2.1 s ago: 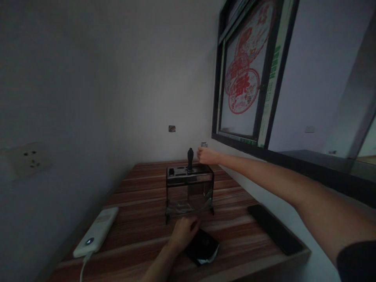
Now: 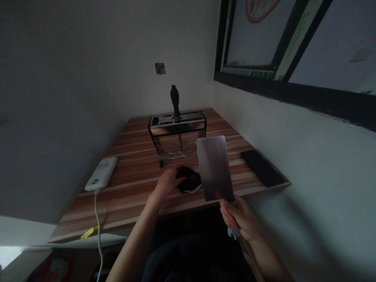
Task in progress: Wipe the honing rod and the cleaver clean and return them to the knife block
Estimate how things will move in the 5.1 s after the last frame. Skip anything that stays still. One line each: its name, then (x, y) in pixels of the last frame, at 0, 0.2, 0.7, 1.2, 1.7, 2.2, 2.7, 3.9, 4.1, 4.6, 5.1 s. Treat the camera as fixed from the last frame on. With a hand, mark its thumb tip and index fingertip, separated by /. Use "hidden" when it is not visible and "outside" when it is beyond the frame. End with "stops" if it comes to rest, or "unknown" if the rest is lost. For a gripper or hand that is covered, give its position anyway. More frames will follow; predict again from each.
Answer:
steel cleaver: (216, 174) (216, 173) (212, 172) (212, 172) (192, 165) (185, 177) (179, 181) (187, 194) (177, 164) (180, 177) (175, 174)
black and white cleaning cloth: (188, 179) (187, 179) (181, 191) (178, 197) (188, 189) (192, 208) (193, 214) (175, 169) (181, 182) (190, 208) (185, 196)
left hand: (183, 177)/(181, 167) (181, 176)/(182, 166) (182, 211)/(187, 190) (182, 210)/(192, 194) (188, 204)/(195, 187) (193, 225)/(206, 209) (189, 236)/(206, 216) (182, 183)/(187, 166) (187, 197)/(194, 180) (193, 228)/(203, 211) (190, 214)/(198, 194)
right hand: (222, 202)/(224, 209) (220, 201)/(227, 211) (217, 204)/(224, 208) (216, 202)/(220, 205) (203, 218)/(206, 214) (200, 221)/(199, 219) (191, 229)/(190, 221) (190, 231)/(201, 222) (189, 232)/(201, 220) (198, 216)/(196, 213) (193, 226)/(197, 219)

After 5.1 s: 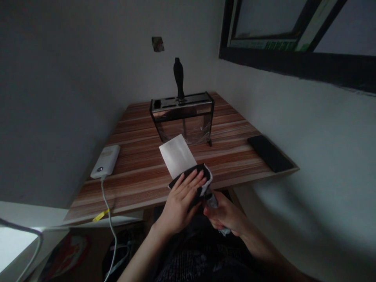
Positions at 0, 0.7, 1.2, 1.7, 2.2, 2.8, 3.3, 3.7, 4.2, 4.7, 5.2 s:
steel cleaver: (181, 161) (186, 180) (194, 183) (187, 164) (185, 162) (190, 171) (184, 135) (190, 150) (184, 145) (190, 156) (183, 138)
black and white cleaning cloth: (192, 182) (167, 148) (178, 162) (200, 194) (198, 191) (171, 141) (188, 151) (201, 178) (191, 166) (172, 129) (197, 163)
left hand: (198, 199)/(206, 180) (176, 158)/(177, 138) (187, 176)/(192, 159) (205, 212)/(215, 195) (203, 209)/(213, 192) (182, 153)/(186, 136) (196, 164)/(202, 147) (208, 194)/(217, 178) (194, 180)/(205, 165) (181, 138)/(183, 124) (205, 178)/(213, 163)
right hand: (203, 211)/(205, 204) (197, 207)/(204, 209) (199, 205)/(205, 208) (200, 208)/(206, 206) (200, 206)/(203, 204) (201, 201)/(206, 205) (204, 190)/(208, 195) (203, 191)/(209, 193) (203, 190)/(209, 195) (201, 181)/(207, 186) (200, 183)/(200, 174)

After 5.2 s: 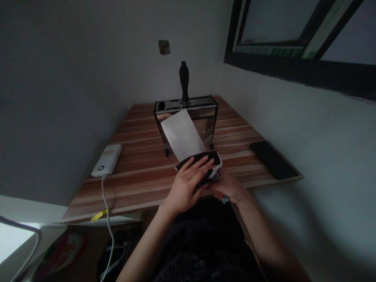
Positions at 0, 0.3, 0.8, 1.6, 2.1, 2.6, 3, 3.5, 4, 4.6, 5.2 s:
steel cleaver: (186, 141) (184, 143) (194, 171) (187, 146) (190, 153) (179, 141) (188, 167) (195, 174) (190, 155) (174, 150) (185, 175)
black and white cleaning cloth: (199, 167) (200, 174) (182, 149) (196, 166) (202, 184) (182, 159) (171, 137) (181, 148) (204, 186) (183, 168) (167, 143)
left hand: (206, 182)/(215, 168) (206, 190)/(215, 176) (188, 164)/(195, 146) (204, 182)/(212, 166) (207, 201)/(216, 185) (187, 173)/(194, 157) (177, 147)/(181, 130) (189, 161)/(194, 145) (210, 204)/(219, 187) (187, 184)/(196, 169) (174, 155)/(177, 139)
right hand: (201, 187)/(202, 178) (202, 189)/(198, 179) (197, 196)/(207, 194) (204, 189)/(207, 190) (202, 200)/(202, 186) (197, 204)/(207, 198) (198, 206)/(208, 202) (198, 204)/(207, 200) (201, 202)/(201, 190) (194, 209)/(202, 201) (192, 211)/(203, 206)

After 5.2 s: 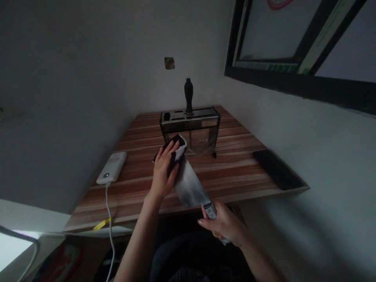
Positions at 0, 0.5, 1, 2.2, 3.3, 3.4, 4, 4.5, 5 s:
steel cleaver: (188, 183) (196, 190) (191, 166) (190, 180) (195, 163) (196, 166) (186, 161) (195, 179) (203, 186)
black and white cleaning cloth: (172, 152) (182, 165) (204, 197) (173, 154) (207, 191) (208, 195) (193, 180) (183, 151) (192, 164)
left hand: (178, 164)/(181, 148) (189, 178)/(194, 161) (208, 215)/(217, 197) (179, 167)/(182, 151) (214, 209)/(222, 192) (215, 216)/(224, 198) (198, 194)/(205, 180) (189, 162)/(193, 146) (199, 178)/(205, 161)
right hand: (196, 222)/(207, 216) (197, 219)/(208, 215) (205, 216)/(206, 207) (198, 220)/(208, 216) (204, 210)/(205, 201) (204, 208)/(204, 199) (199, 214)/(207, 209) (199, 216)/(209, 212) (201, 214)/(211, 210)

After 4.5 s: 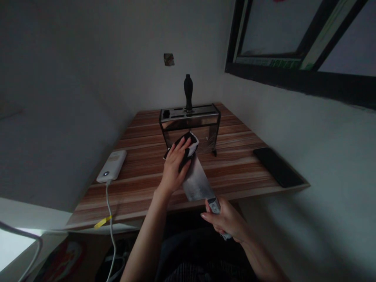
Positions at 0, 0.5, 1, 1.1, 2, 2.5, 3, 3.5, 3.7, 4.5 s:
steel cleaver: (195, 177) (203, 184) (196, 163) (194, 165) (198, 178) (194, 180) (196, 159) (203, 155) (201, 154) (181, 180)
black and white cleaning cloth: (183, 149) (192, 162) (208, 196) (206, 196) (184, 156) (178, 152) (205, 183) (207, 186) (188, 184) (186, 200)
left hand: (189, 160)/(194, 144) (199, 176)/(205, 159) (214, 215)/(224, 197) (212, 217)/(222, 200) (190, 167)/(193, 150) (187, 163)/(188, 146) (211, 201)/(220, 184) (204, 201)/(205, 184) (187, 189)/(191, 180) (176, 184)/(184, 178)
right hand: (200, 214)/(209, 210) (202, 212)/(211, 208) (205, 210)/(206, 200) (205, 211)/(205, 202) (203, 213)/(213, 210) (200, 217)/(210, 214) (206, 211)/(211, 203) (205, 198)/(213, 199) (204, 192)/(209, 195) (204, 207)/(205, 198)

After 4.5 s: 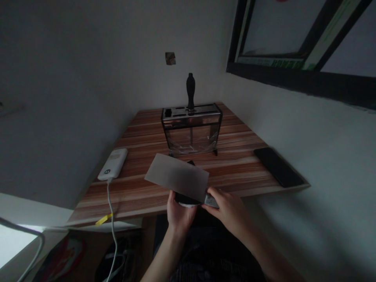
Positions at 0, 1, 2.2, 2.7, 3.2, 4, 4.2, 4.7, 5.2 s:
steel cleaver: (182, 179) (180, 169) (190, 170) (172, 163) (181, 167) (196, 173) (191, 171) (196, 173) (181, 168)
black and white cleaning cloth: (187, 198) (202, 182) (167, 158) (191, 171) (206, 181) (175, 163) (168, 160) (175, 163) (207, 182)
left hand: (177, 183)/(185, 176) (214, 195)/(218, 177) (177, 164)/(174, 148) (202, 182)/(204, 163) (212, 196)/(221, 176) (187, 171)/(187, 154) (179, 167)/(178, 150) (186, 171)/(187, 154) (214, 197)/(222, 176)
right hand: (205, 205)/(205, 197) (212, 191)/(208, 194) (212, 193)/(213, 185) (213, 192)/(212, 187) (219, 191)/(216, 194) (215, 193)/(211, 187) (216, 193)/(213, 188) (216, 194)/(213, 189) (219, 194)/(216, 197)

